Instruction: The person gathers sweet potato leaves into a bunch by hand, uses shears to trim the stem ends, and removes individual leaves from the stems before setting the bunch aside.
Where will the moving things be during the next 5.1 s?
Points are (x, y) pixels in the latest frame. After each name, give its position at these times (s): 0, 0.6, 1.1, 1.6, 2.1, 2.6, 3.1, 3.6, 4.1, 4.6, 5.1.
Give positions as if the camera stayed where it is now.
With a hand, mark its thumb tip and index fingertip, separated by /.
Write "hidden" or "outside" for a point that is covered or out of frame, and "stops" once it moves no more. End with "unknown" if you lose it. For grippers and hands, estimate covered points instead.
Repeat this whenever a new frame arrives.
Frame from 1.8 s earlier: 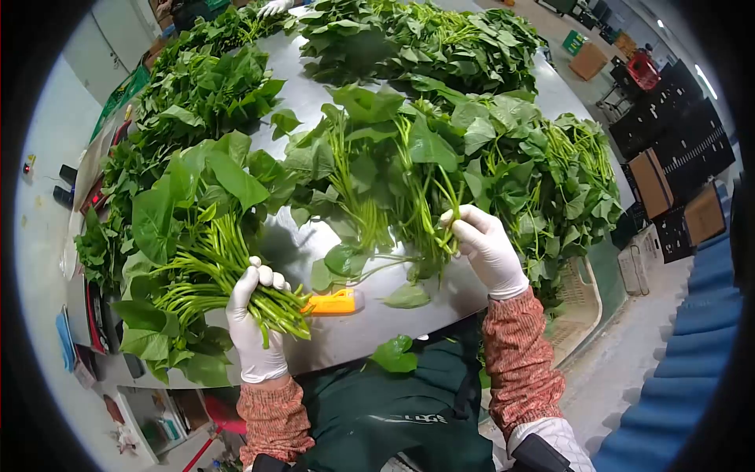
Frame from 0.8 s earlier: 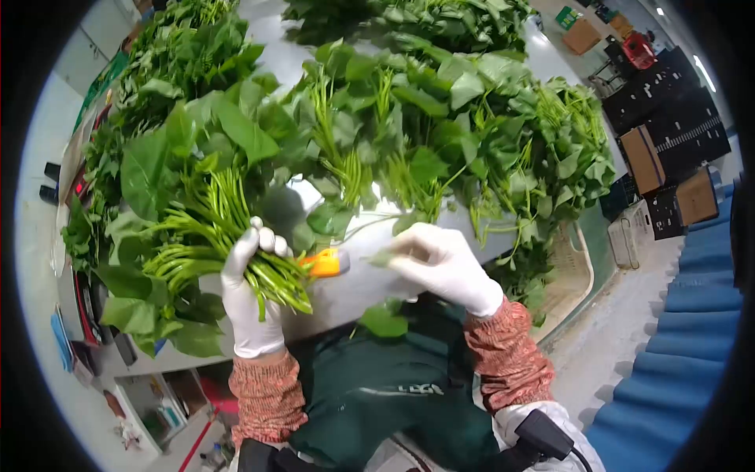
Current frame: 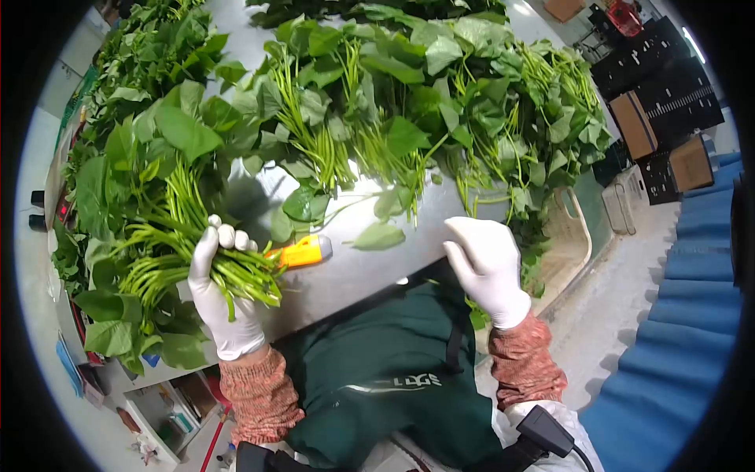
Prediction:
bunch of sweet potato leaves: (175, 227) (166, 223) (193, 213) (241, 220) (247, 211) (240, 228) (167, 241) (154, 243) (173, 228) (182, 205) (168, 242)
sweet potato sprig: hidden (403, 56) (415, 68) hidden hidden hidden hidden hidden hidden hidden hidden
sweet potato sprig: hidden hidden hidden hidden hidden hidden hidden hidden hidden (308, 152) (370, 11)
left hand: (206, 232)/(214, 220) (208, 234)/(213, 223) (238, 233)/(243, 223) (307, 259)/(318, 230) (314, 239)/(319, 222) (320, 245)/(331, 235) (231, 240)/(242, 232) (235, 246)/(226, 220) (237, 245)/(233, 219) (247, 241)/(263, 242) (234, 257)/(239, 241)
right hand: (456, 244)/(456, 224) (464, 142)/(441, 146) (392, 199)/(373, 201) (352, 268)/(364, 286) (336, 268)/(357, 238) (338, 249)/(348, 247) (458, 167)/(445, 143) (328, 153)/(346, 148) (419, 149)/(418, 141) (325, 169)/(354, 171) (391, 132)/(388, 129)

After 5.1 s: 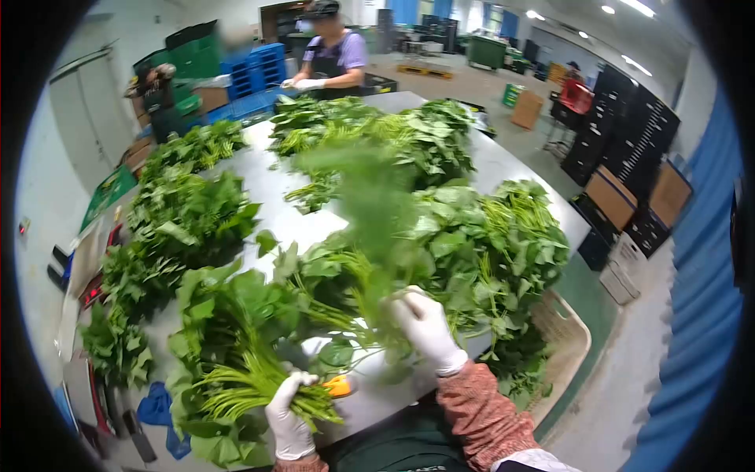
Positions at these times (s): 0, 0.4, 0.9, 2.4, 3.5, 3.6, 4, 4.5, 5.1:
bunch of sweet potato leaves: (242, 366) (247, 364) (272, 364) (286, 359) (217, 367) (219, 368) (236, 368) (237, 363) (253, 358)
sweet potato sprig: hidden hidden hidden hidden (310, 282) (345, 237) (327, 285) (340, 281) hidden
left hand: (293, 382)/(295, 372) (298, 377)/(291, 363) (326, 380)/(324, 363) (339, 377)/(340, 364) (268, 372)/(266, 363) (271, 373)/(270, 364) (290, 375)/(287, 366) (292, 375)/(290, 364) (313, 380)/(304, 366)
right hand: (392, 305)/(390, 302) (386, 318)/(377, 318) (356, 388)/(352, 383) (348, 395)/(354, 390) (388, 301)/(382, 295) (407, 289)/(402, 276) (397, 315)/(396, 313) (399, 323)/(399, 314) (345, 393)/(330, 380)

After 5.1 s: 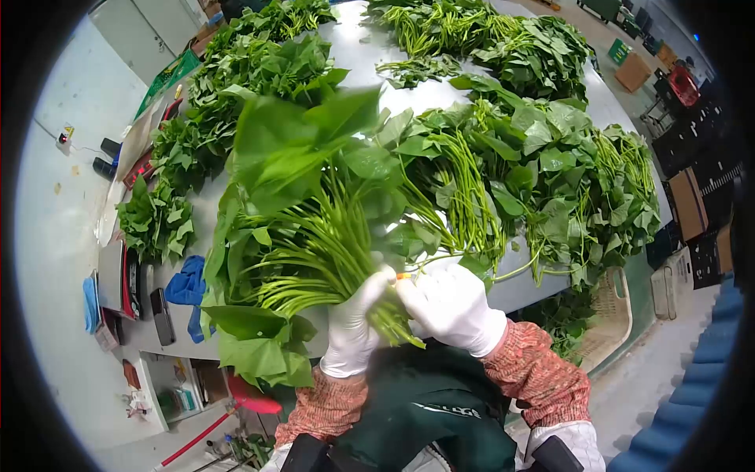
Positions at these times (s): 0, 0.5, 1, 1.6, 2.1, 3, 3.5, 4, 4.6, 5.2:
bunch of sweet potato leaves: (313, 236) (297, 226) (265, 237) (263, 235) (277, 232) (316, 242) (329, 230) (273, 232) (261, 228) (293, 230)
sweet potato sprig: hidden hidden hidden hidden hidden hidden hidden (412, 179) (433, 162) (473, 126)
left hand: (382, 276)/(375, 256) (358, 258)/(360, 245) (327, 266)/(328, 248) (316, 258)/(321, 246) (329, 260)/(331, 244) (391, 287)/(387, 259) (408, 293)/(397, 264) (336, 265)/(333, 244) (326, 265)/(323, 243) (361, 270)/(355, 253)
right hand: (414, 300)/(403, 281) (582, 285)/(592, 257) (441, 233)/(450, 223) (504, 209)/(488, 210) (419, 276)/(432, 252) (412, 297)/(416, 295) (432, 283)/(433, 285) (598, 253)/(574, 223) (478, 230)/(471, 228) (457, 255)/(459, 243)

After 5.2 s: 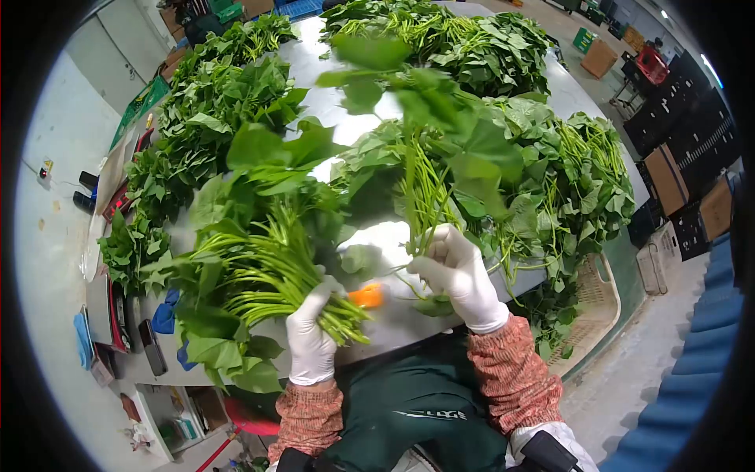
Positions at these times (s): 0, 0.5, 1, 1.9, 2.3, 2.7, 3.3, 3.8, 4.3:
bunch of sweet potato leaves: (260, 254) (290, 255) (261, 251) (244, 253) (240, 254) (234, 256) (249, 259) (263, 259) (221, 274)
sweet potato sprig: hidden hidden hidden (410, 151) (405, 151) (381, 192) (311, 211) hidden hidden
left hand: (326, 287)/(321, 270) (365, 299)/(355, 274) (313, 281)/(319, 270) (308, 285)/(309, 268) (305, 284)/(306, 269) (299, 287)/(299, 268) (311, 284)/(312, 272) (311, 285)/(314, 269) (269, 280)/(276, 269)
right hand: (416, 263)/(418, 252) (368, 311)/(378, 300) (389, 331)/(386, 325) (467, 198)/(470, 192) (492, 183)/(484, 189) (436, 233)/(427, 228) (390, 285)/(374, 268) (376, 310)/(353, 293) (460, 256)/(468, 225)

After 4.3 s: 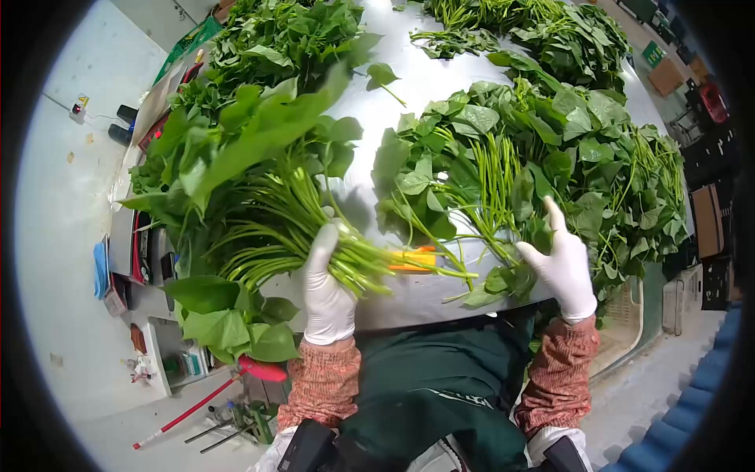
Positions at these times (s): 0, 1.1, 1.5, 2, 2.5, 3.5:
bunch of sweet potato leaves: (265, 212) (369, 204) (376, 205) (358, 209) (354, 203) (338, 163)
left hand: (322, 227)/(331, 216) (421, 263)/(421, 237) (423, 264)/(427, 241) (413, 246)/(421, 238) (414, 267)/(410, 237) (420, 271)/(421, 244)
right hand: (528, 240)/(542, 210) (436, 293)/(441, 295) (451, 295)/(455, 297) (455, 320)/(458, 298) (453, 309)/(453, 293) (418, 275)/(425, 198)

